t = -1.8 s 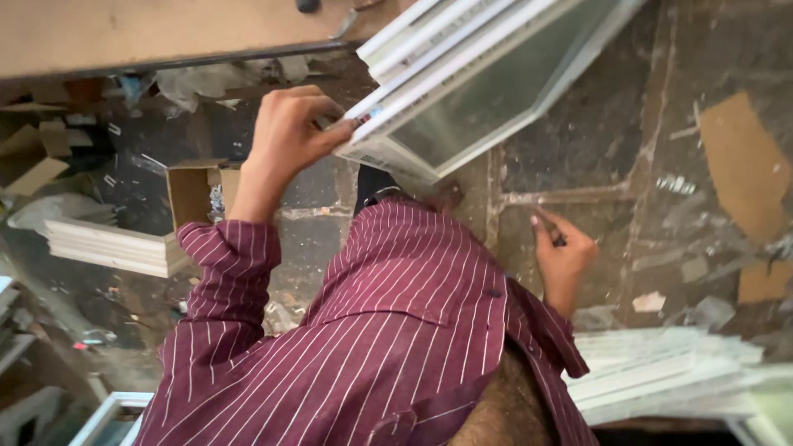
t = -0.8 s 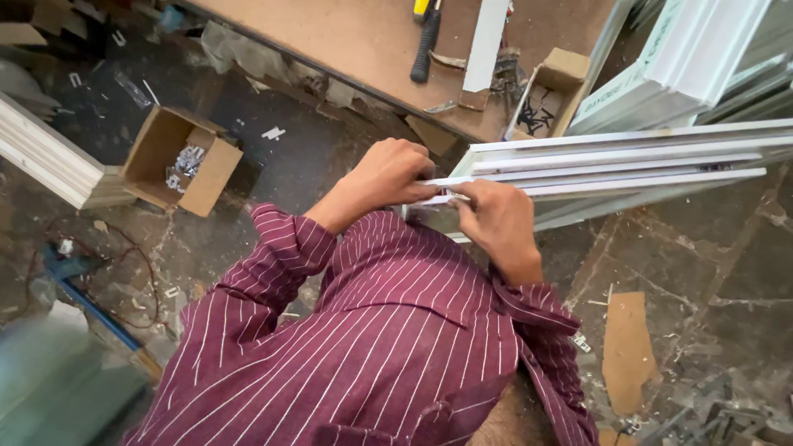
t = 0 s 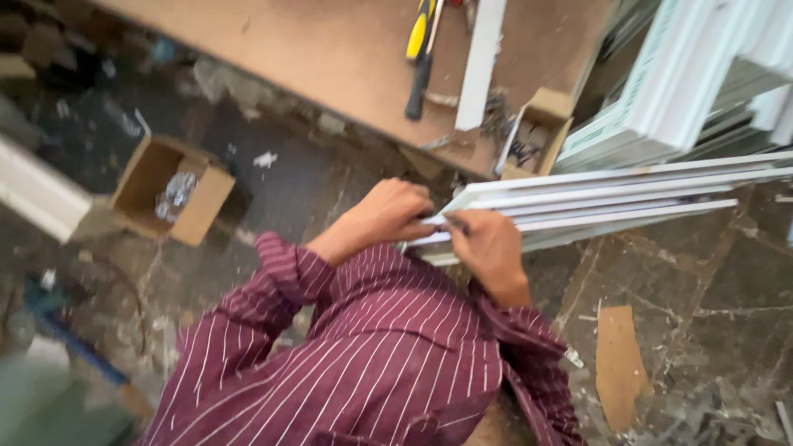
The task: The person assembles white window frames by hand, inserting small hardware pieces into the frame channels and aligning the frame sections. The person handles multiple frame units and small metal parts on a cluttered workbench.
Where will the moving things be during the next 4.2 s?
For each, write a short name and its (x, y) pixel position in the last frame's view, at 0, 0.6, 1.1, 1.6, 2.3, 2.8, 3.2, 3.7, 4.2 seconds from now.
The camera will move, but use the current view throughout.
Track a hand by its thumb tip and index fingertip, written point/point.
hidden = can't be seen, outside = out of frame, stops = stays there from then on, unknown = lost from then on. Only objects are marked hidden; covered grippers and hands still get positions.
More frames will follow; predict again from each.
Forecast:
white glazed window sash with roller: (580, 225) (564, 258) (551, 263) (529, 228) (505, 209) (518, 209) (539, 206) (563, 201) (557, 208)
small dark screws: (457, 224) (445, 212) (451, 216) (454, 234) (466, 239) (474, 241) (465, 241) (468, 236) (477, 250)
left hand: (434, 231)/(420, 217) (436, 222)/(423, 210) (431, 214)/(420, 205) (411, 234)/(418, 213) (294, 153)/(300, 151) (284, 120)/(286, 122) (295, 127)/(293, 120) (287, 123)/(279, 116) outside
right hand: (449, 225)/(447, 212) (447, 213)/(442, 203) (446, 211)/(448, 203) (443, 214)/(452, 209) (458, 218)/(471, 219) (465, 215)/(477, 218) (462, 214)/(471, 217) (454, 215)/(463, 212) (461, 225)/(470, 224)

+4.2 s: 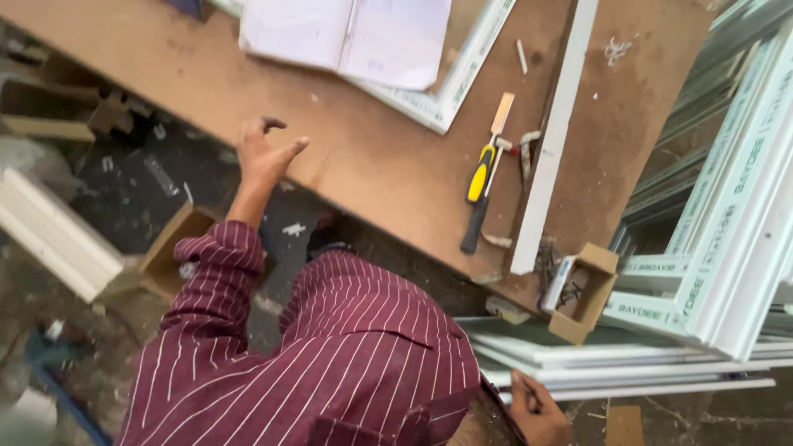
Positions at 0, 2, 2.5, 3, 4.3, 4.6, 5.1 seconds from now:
white glazed window sash with roller: (619, 388) (489, 363) (489, 363) (489, 363) hidden hidden hidden
smartphone with lit screen: (186, 6) hidden (190, 0) outside hidden outside outside
small dark screws: (530, 401) (460, 261) (453, 252) (491, 231) hidden hidden hidden
right hand: (515, 373)/(522, 370) (464, 233)/(471, 233) (458, 225)/(463, 227) (490, 207)/(493, 209) (473, 179)/(476, 181) (474, 175)/(477, 176) (482, 166)/(485, 167)

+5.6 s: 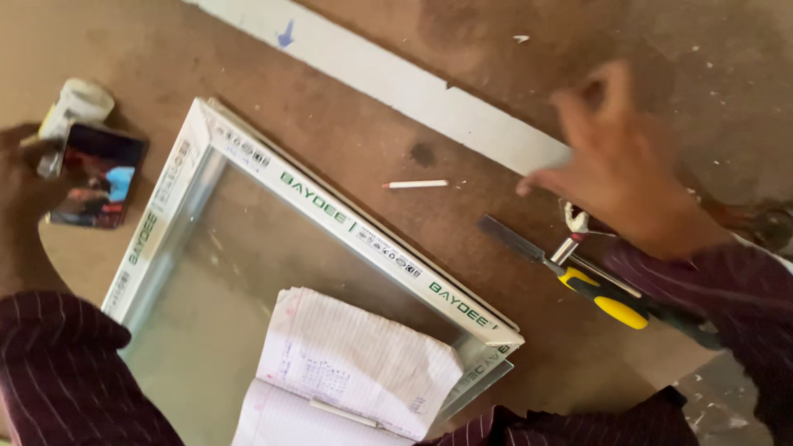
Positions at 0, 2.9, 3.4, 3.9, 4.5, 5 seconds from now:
smartphone with lit screen: (97, 176) (132, 178) (125, 180) (117, 170) (90, 244) hidden
long white profile strip with blue arrows: (440, 109) hidden hidden outside outside hidden
small white bottle with yellow label: (72, 118) (127, 152) (111, 149) (99, 142) (53, 269) hidden
left hand: (106, 152)/(80, 126) (133, 186)/(112, 169) (114, 185)/(100, 167) (118, 182)/(89, 168) (153, 377)/(48, 405) outside

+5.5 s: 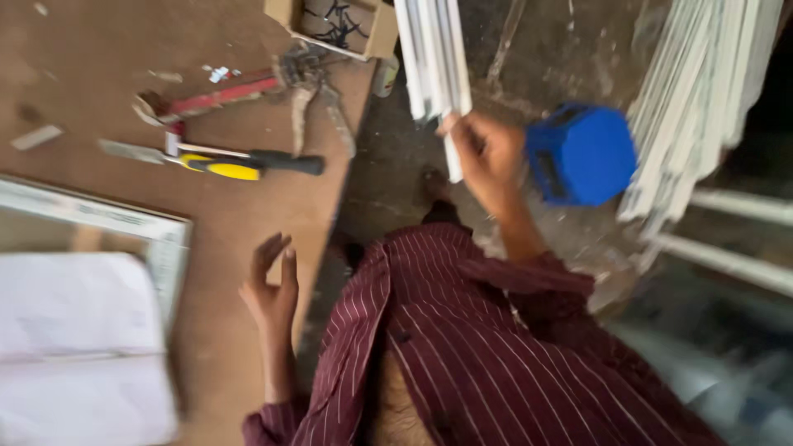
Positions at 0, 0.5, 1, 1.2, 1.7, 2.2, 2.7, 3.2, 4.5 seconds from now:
white glazed window sash with roller: (451, 68) (451, 68) (451, 100) (456, 82) outside outside outside outside outside
left hand: (287, 249)/(278, 236) (440, 178)/(427, 167) (463, 172)/(442, 150) (461, 165)/(445, 154) (449, 142)/(434, 152) (461, 145)/(443, 163) (466, 159)/(450, 148) (462, 160)/(446, 160) (465, 157)/(449, 150)
right hand: (448, 120)/(442, 127) (520, 98)/(488, 108) (565, 87)/(542, 86) (566, 79)/(545, 78) outside (597, 22)/(588, 14) (560, 16)/(552, 5) (546, 7)/outside (564, 31)/(554, 26)

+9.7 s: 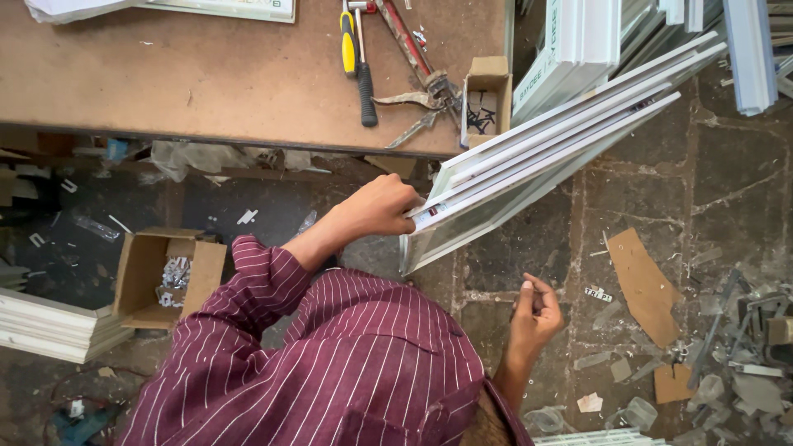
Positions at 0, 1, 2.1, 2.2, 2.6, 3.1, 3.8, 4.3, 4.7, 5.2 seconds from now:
white glazed window sash with roller: (527, 176) (528, 176) (500, 204) (497, 202) (495, 203) (498, 202) (494, 206) stops
small dark screws: hidden hidden hidden hidden hidden (507, 247) (483, 269) (485, 285) (492, 292) (489, 283)
left hand: (409, 226)/(417, 211) (411, 224)/(412, 211) (410, 221)/(430, 204) (410, 220)/(431, 203) (416, 219)/(426, 207) (420, 216)/(415, 206) (435, 208)/(414, 203) (439, 203)/(418, 200) (417, 215)/(419, 204) (408, 221)/(419, 204)
right hand: (528, 283)/(526, 275) (528, 282)/(526, 274) (533, 309)/(531, 303) (533, 312)/(531, 306) (533, 309)/(531, 303) (493, 236)/(501, 228) (469, 251)/(473, 244) (473, 268)/(478, 263) (479, 275)/(484, 272) (477, 266)/(482, 261)

